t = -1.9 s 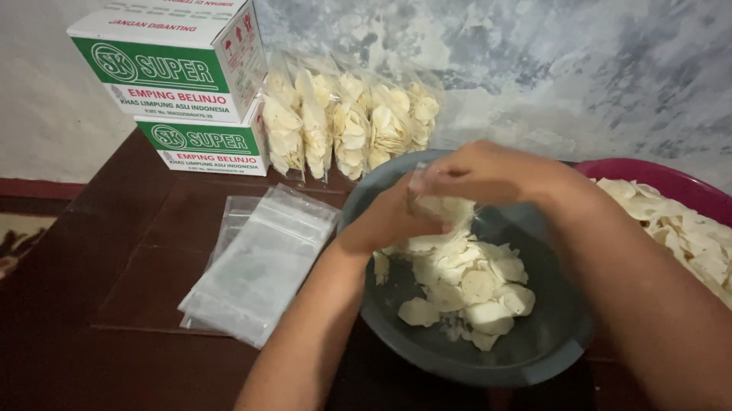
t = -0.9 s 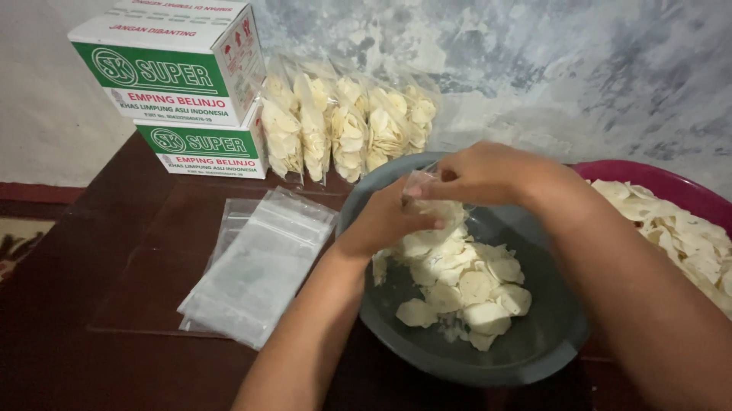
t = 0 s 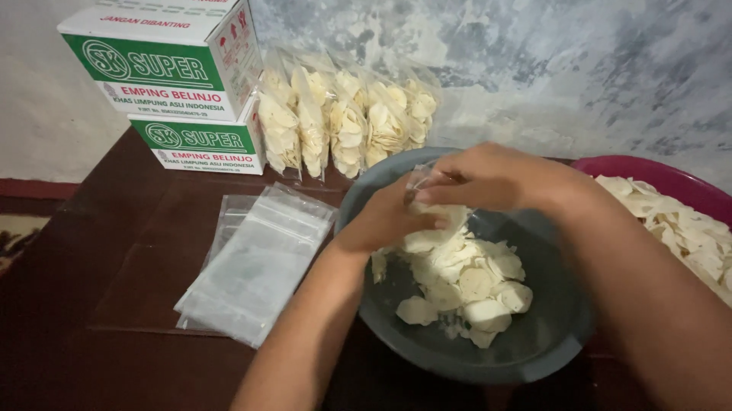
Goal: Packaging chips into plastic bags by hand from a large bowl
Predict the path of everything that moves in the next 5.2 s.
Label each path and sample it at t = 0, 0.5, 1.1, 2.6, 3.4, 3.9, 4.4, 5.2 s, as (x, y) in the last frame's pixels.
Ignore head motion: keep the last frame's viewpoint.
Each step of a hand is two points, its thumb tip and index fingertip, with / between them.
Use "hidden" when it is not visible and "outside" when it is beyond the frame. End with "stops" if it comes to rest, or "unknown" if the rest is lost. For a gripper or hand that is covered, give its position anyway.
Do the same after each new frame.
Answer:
handful of pale chips: hidden hidden hidden hidden (525, 127) (448, 191) (442, 193) hidden
left hand: (453, 225)/(440, 180) (450, 224)/(438, 184) (448, 221)/(441, 182) (442, 207)/(424, 170) (446, 222)/(434, 169) (457, 223)/(441, 171) (456, 223)/(442, 171) (448, 209)/(430, 166)
right hand: (421, 199)/(443, 200) (432, 191)/(452, 192) (423, 202)/(442, 211) (449, 245)/(448, 216) (522, 140)/(525, 101) (460, 183)/(463, 169) (461, 181)/(462, 182) (457, 168)/(458, 166)

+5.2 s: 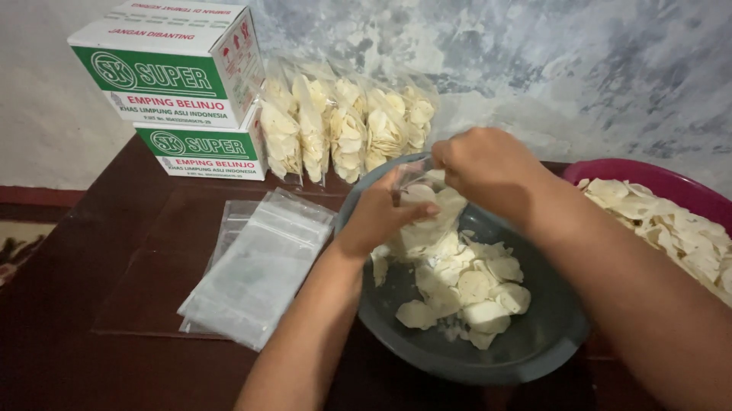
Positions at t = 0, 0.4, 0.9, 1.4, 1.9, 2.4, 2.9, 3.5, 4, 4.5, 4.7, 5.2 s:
small bunch of pale round chips: hidden hidden hidden hidden hidden hidden hidden hidden hidden (497, 140) (441, 170) hidden
left hand: (441, 212)/(424, 169) (443, 226)/(428, 163) (444, 224)/(431, 168) (448, 226)/(431, 167) (451, 226)/(436, 166) (448, 221)/(431, 175) (452, 237)/(425, 161) (435, 214)/(408, 168) (436, 217)/(413, 172) (435, 230)/(420, 168) (447, 230)/(421, 168) (448, 232)/(429, 170)
right hand: (450, 171)/(450, 169) (440, 192)/(434, 199) (429, 190)/(446, 194) (444, 185)/(452, 193) (445, 195)/(453, 197) (443, 199)/(439, 202) (416, 172)/(417, 188) (480, 135)/(483, 147) (438, 242)/(441, 235) (507, 144)/(505, 127) (455, 171)/(447, 160) (444, 180)/(446, 188)

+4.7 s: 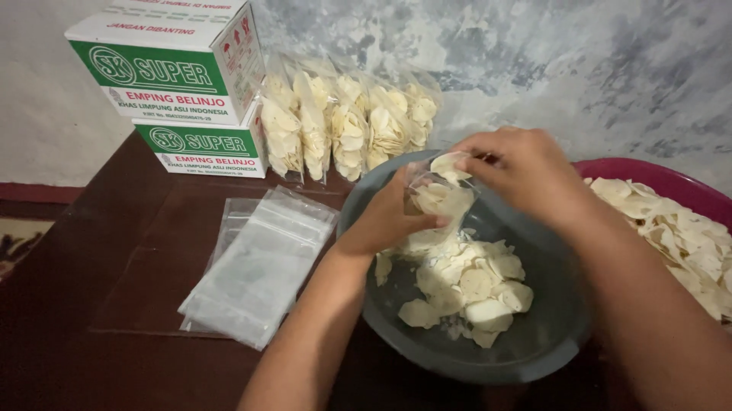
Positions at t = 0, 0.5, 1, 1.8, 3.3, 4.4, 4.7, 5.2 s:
left hand: (455, 227)/(429, 165) (456, 229)/(437, 166) (455, 230)/(432, 158) (455, 230)/(440, 188) (461, 228)/(442, 167) (449, 226)/(436, 182) (451, 225)/(438, 172) (456, 209)/(443, 171)
right hand: (465, 168)/(457, 157) (453, 177)/(455, 185) (443, 186)/(448, 185) (443, 194)/(454, 197) (461, 215)/(473, 213) (448, 196)/(449, 197) (453, 173)/(443, 171) (455, 225)/(452, 156)

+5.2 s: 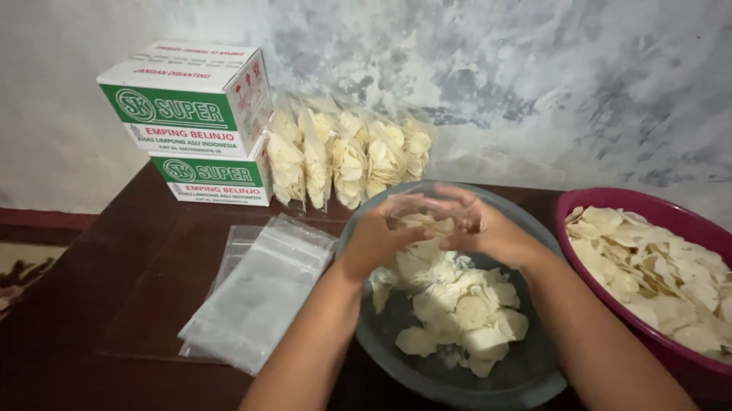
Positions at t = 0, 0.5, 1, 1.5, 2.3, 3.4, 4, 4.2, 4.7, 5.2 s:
left hand: (437, 238)/(426, 202) (430, 232)/(422, 204) (422, 229)/(416, 208) (425, 227)/(416, 207) (421, 220)/(412, 206) (432, 230)/(428, 215) (427, 229)/(425, 223) (426, 230)/(425, 226) (434, 238)/(431, 230) (427, 229)/(426, 221)
right hand: (441, 252)/(436, 188) (443, 231)/(437, 216) (444, 230)/(440, 218) (444, 226)/(445, 211) (449, 218)/(462, 185) (454, 221)/(464, 184) (439, 236)/(452, 178) (442, 236)/(452, 178) (449, 229)/(453, 189) (450, 227)/(462, 196)

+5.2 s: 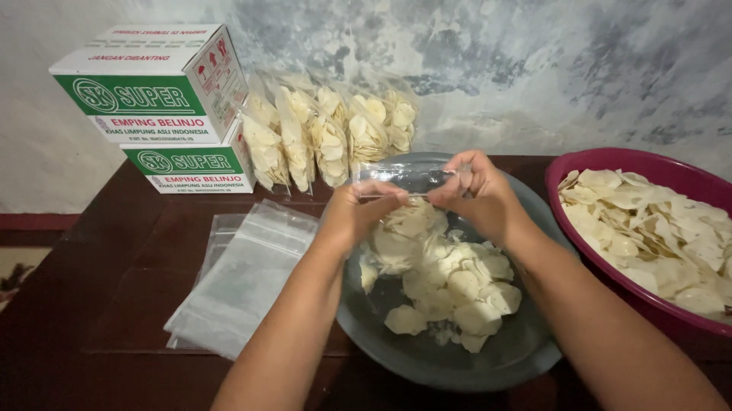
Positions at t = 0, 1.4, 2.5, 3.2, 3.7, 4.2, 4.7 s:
clear zip bag with chips: (406, 228) (438, 180) (442, 207) (460, 212) (425, 198) (430, 225) (361, 128)
left hand: (406, 205)/(405, 196) (376, 169)/(357, 175) (397, 207)/(401, 203) (400, 205)/(403, 213) (399, 212)/(404, 217) (391, 227)/(400, 226) (314, 165)/(313, 158)
right hand: (432, 201)/(445, 168) (514, 132)/(499, 148) (450, 158)/(424, 176) (428, 189)/(420, 200) (441, 199)/(434, 178) (480, 207)/(443, 171) (449, 81)/(430, 80)

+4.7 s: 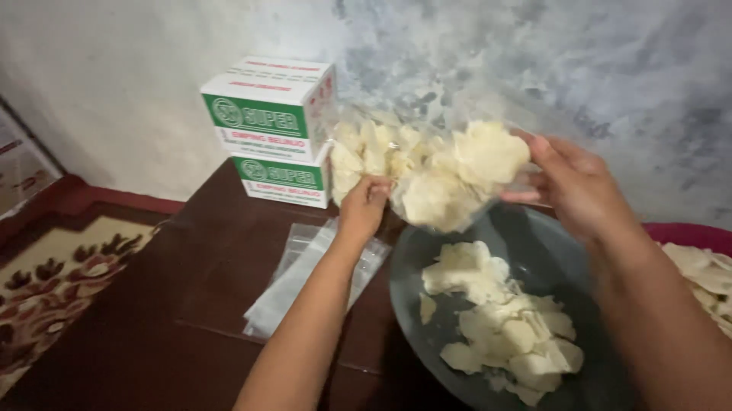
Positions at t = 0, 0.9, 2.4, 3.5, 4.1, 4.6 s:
clear zip bag with chips: (460, 175) (334, 193) (376, 189) stops
empty clear zip bag: (300, 280) (321, 318) hidden (502, 236) (501, 235) (511, 238)
left hand: (387, 195)/(386, 190) (353, 267)/(333, 251) (413, 170)/(413, 146) (539, 297)/(537, 199) (549, 296)/(539, 200) (561, 272)/(539, 204)
right hand: (534, 144)/(512, 139) (352, 182)/(355, 177) (505, 189)/(499, 190) (547, 239)/(541, 233) (558, 242)/(548, 218) (541, 238)/(547, 231)

